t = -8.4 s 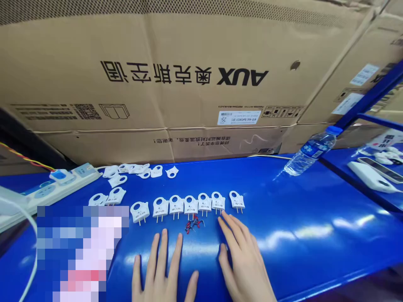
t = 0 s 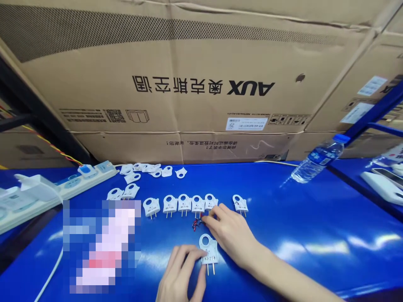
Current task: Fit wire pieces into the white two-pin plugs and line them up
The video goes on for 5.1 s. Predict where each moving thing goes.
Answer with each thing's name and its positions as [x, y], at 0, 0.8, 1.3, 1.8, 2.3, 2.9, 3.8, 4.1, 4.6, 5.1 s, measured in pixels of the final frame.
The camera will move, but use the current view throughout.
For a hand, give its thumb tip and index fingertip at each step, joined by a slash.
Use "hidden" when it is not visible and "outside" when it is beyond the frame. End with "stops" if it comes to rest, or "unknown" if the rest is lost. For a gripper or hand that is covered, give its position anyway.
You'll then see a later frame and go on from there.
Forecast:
left hand: [199, 261]/[205, 257] [202, 265]/[208, 253] [201, 264]/[205, 252] [200, 261]/[205, 248] [200, 261]/[204, 247] [201, 262]/[202, 247] [204, 262]/[205, 248] [200, 260]/[205, 243] [203, 247]/[206, 246] [207, 249]/[208, 250]
right hand: [209, 221]/[205, 221] [218, 240]/[215, 244] [219, 242]/[211, 243] [217, 248]/[207, 246] [214, 246]/[208, 249] [211, 242]/[206, 245] [213, 244]/[206, 246] [217, 241]/[208, 239] stops

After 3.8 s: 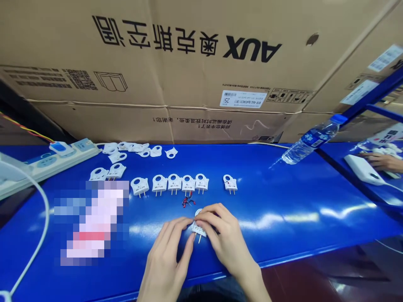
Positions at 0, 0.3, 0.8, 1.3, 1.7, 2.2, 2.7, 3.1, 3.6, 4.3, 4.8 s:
white two-pin plug: [200, 224] [200, 225] [201, 226] [202, 226] [203, 226] [203, 227] [202, 226] [202, 226] [207, 226] [217, 183] [217, 183]
short red and black wire piece: [196, 221] [198, 223] [198, 221] [200, 221] [201, 222] [201, 224] [201, 225] [201, 225] [205, 226] [215, 183] [215, 183]
left hand: [191, 236]/[192, 223] [188, 234]/[193, 219] [191, 223]/[194, 222] [195, 225]/[195, 225] [195, 226]/[196, 228] [196, 226]/[197, 230] [196, 230]/[191, 223] [179, 230]/[182, 228] [181, 232]/[186, 228] [182, 232]/[189, 231] [182, 232]/[189, 230]
right hand: [200, 220]/[193, 222] [205, 217]/[195, 215] [207, 217]/[197, 217] [208, 218]/[196, 215] [208, 219]/[196, 217] [209, 220]/[199, 223] [213, 219]/[200, 220] [212, 234]/[205, 234] [218, 235]/[210, 230] [223, 189]/[221, 189] [212, 190]/[209, 184]

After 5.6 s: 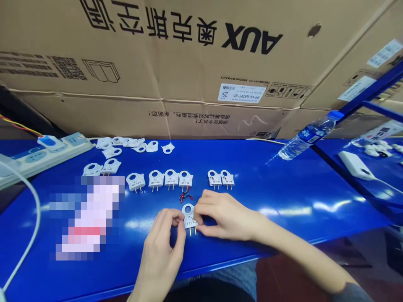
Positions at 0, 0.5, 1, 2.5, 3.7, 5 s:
white two-pin plug: [190, 216] [190, 218] [193, 214] [194, 210] [197, 208] [201, 179]
short red and black wire piece: hidden hidden hidden [191, 209] [194, 208] [200, 179]
left hand: [182, 221]/[183, 221] [180, 222]/[180, 227] [185, 223]/[188, 221] [188, 221]/[187, 213] [188, 219]/[188, 207] [188, 221]/[189, 210]
right hand: [198, 225]/[202, 226] [199, 202]/[189, 196] [200, 201]/[199, 199] [193, 209]/[190, 210] [195, 219]/[193, 200] [200, 188]/[200, 176]

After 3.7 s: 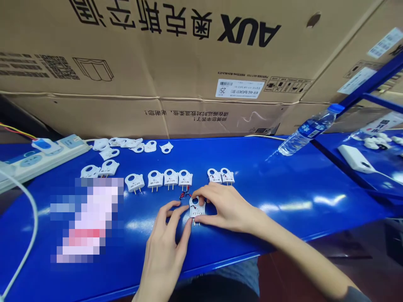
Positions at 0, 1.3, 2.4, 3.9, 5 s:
white two-pin plug: [197, 207] [200, 178] hidden [199, 178] [199, 178]
white two-pin plug: [185, 178] [185, 178] [182, 178] [192, 217] [195, 215]
short red and black wire piece: [195, 207] [199, 178] hidden hidden [197, 179]
left hand: [189, 218]/[189, 207] [189, 221]/[189, 209] [188, 220]/[186, 206] [184, 228]/[189, 226] [188, 224]/[186, 216]
right hand: [195, 218]/[193, 200] [200, 187]/[199, 175] [188, 186]/[182, 177] [192, 202]/[191, 198] [195, 211]/[194, 213]

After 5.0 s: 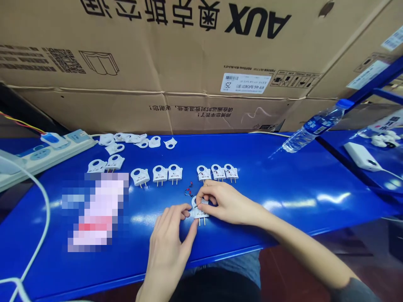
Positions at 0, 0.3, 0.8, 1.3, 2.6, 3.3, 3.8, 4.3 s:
white two-pin plug: [200, 208] [200, 208] [200, 207] [201, 206] [199, 191] [188, 171] stops
short red and black wire piece: [197, 206] [197, 207] [198, 207] [198, 206] [197, 192] [187, 172] stops
left hand: [193, 217]/[191, 209] [194, 218]/[192, 211] [195, 218]/[193, 211] [195, 218]/[192, 210] [194, 217]/[189, 214] [193, 218]/[191, 211] [195, 218]/[192, 210] [172, 193]/[171, 180]
right hand: [200, 205]/[199, 206] [198, 205]/[198, 208] [199, 205]/[200, 210] [200, 203]/[200, 207] [201, 201]/[203, 197] [189, 176]/[191, 171] [193, 177]/[194, 174] [194, 186]/[191, 184]

